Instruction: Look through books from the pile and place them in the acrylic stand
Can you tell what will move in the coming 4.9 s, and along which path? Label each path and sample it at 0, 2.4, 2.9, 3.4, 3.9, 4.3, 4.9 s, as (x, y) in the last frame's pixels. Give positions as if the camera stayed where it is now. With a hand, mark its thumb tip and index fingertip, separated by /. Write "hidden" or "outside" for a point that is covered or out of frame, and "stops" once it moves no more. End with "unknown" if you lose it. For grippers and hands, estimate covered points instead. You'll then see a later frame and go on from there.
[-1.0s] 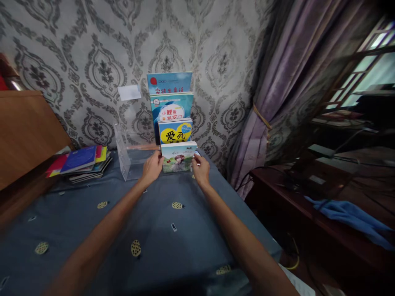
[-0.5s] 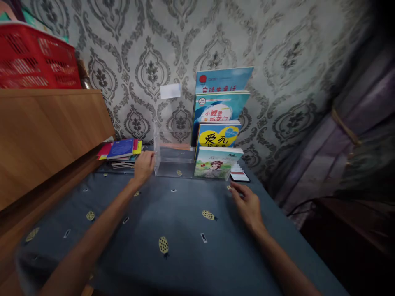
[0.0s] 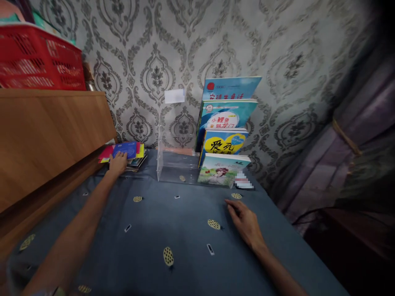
blue notice booklet: (125, 150) (161, 205) (180, 205) (174, 205) (171, 205) (173, 205) (179, 207)
left hand: (127, 160)/(128, 156) (151, 203)/(146, 195) (170, 213)/(165, 203) (184, 212)/(183, 201) (182, 213)/(183, 201) (173, 205)/(173, 195) (164, 196)/(169, 192)
right hand: (228, 205)/(222, 202) (226, 209)/(217, 204) (225, 210)/(218, 204) (185, 201)/(179, 193) (185, 200)/(183, 192) (185, 202)/(184, 193) (189, 198)/(189, 194)

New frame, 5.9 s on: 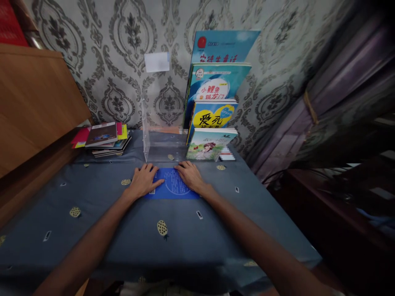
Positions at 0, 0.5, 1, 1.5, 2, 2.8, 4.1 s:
left hand: (163, 179)/(159, 171) (161, 179)/(158, 172) (163, 180)/(158, 171) (168, 184)/(165, 172) (166, 183)/(167, 174) (193, 194)/(201, 188) (150, 181)/(154, 173)
right hand: (178, 170)/(174, 167) (162, 182)/(155, 173) (184, 179)/(181, 170) (185, 179)/(182, 171) (192, 169)/(186, 163) (193, 167)/(187, 163) (191, 175)/(185, 167)

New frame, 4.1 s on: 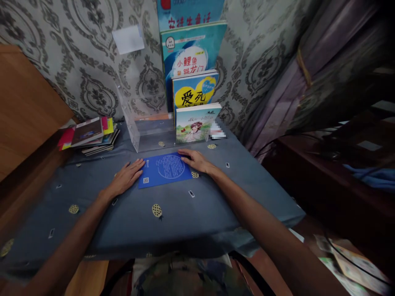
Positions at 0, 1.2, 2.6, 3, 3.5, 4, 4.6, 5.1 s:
left hand: (141, 171)/(146, 162) (147, 189)/(154, 180) (144, 201)/(151, 189) (161, 200)/(164, 185) (165, 199)/(169, 183) (166, 194)/(170, 179) (165, 168)/(165, 157) (158, 164)/(154, 158)
right hand: (181, 158)/(175, 151) (178, 162)/(175, 157) (176, 162)/(175, 157) (176, 162)/(174, 157) (165, 197)/(164, 177) (180, 191)/(177, 175) (171, 181)/(170, 170) (178, 161)/(179, 153)

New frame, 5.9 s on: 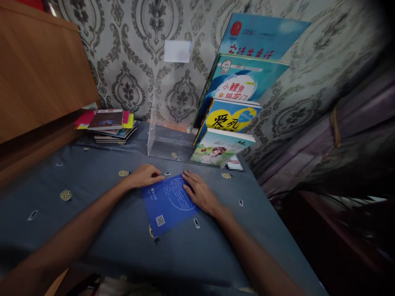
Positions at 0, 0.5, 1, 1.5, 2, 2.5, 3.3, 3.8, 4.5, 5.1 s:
blue notice booklet: (169, 203) (169, 219) (165, 218) (137, 238) (177, 191) (169, 191) (170, 191) (170, 191) (170, 188) (161, 182)
left hand: (164, 177)/(153, 182) (162, 189)/(169, 186) (161, 187)/(171, 190) (163, 187)/(169, 193) unknown
right hand: (183, 185)/(179, 175) (179, 193)/(172, 184) (179, 279)/(170, 222) (143, 264)/(138, 243) (196, 196)/(189, 202) (178, 195)/(174, 185) (181, 179)/(179, 170) (181, 173)/(184, 168) (184, 176)/(188, 169) (184, 202)/(184, 204)

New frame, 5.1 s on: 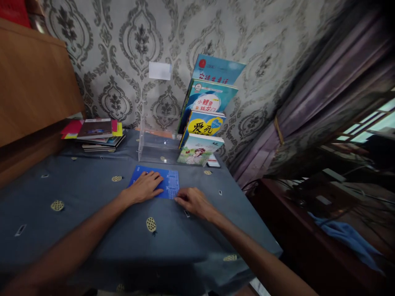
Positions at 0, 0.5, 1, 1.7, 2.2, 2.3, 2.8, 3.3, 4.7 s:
blue notice booklet: (154, 183) (158, 182) (159, 183) (157, 185) (158, 201) (158, 201) (156, 200) (157, 198) (169, 180)
left hand: (163, 190)/(163, 183) (157, 183)/(156, 172) (156, 184)/(156, 173) (137, 196)/(139, 189) (153, 181)/(152, 181) (158, 182)/(161, 179) (145, 186)/(148, 176) (145, 246)/(158, 221) (163, 175)/(162, 168)
right hand: (176, 197)/(176, 200) (165, 178)/(163, 170) (167, 177)/(165, 170) (171, 179)/(173, 176) (179, 209)/(180, 209) (176, 201)/(175, 202) (162, 181)/(160, 173) (162, 181)/(160, 173) (178, 181)/(184, 164)

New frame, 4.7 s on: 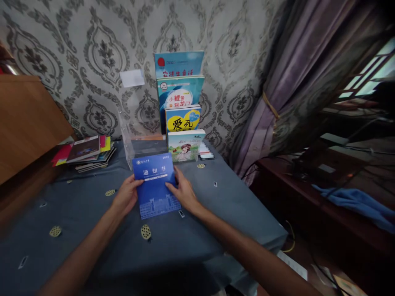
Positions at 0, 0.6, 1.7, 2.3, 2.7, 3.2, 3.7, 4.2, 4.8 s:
blue notice booklet: (156, 184) (165, 174) (187, 139) (183, 145) (182, 145) (183, 145) (184, 146) stops
left hand: (147, 181)/(147, 174) (155, 178)/(156, 172) unknown
right hand: (166, 183)/(171, 165) (182, 171)/(178, 170) (199, 141)/(197, 139) (198, 148)/(197, 140) (199, 146)/(195, 141) (199, 146)/(194, 141) (200, 147)/(195, 142) (200, 149)/(197, 143) (180, 177)/(176, 176)

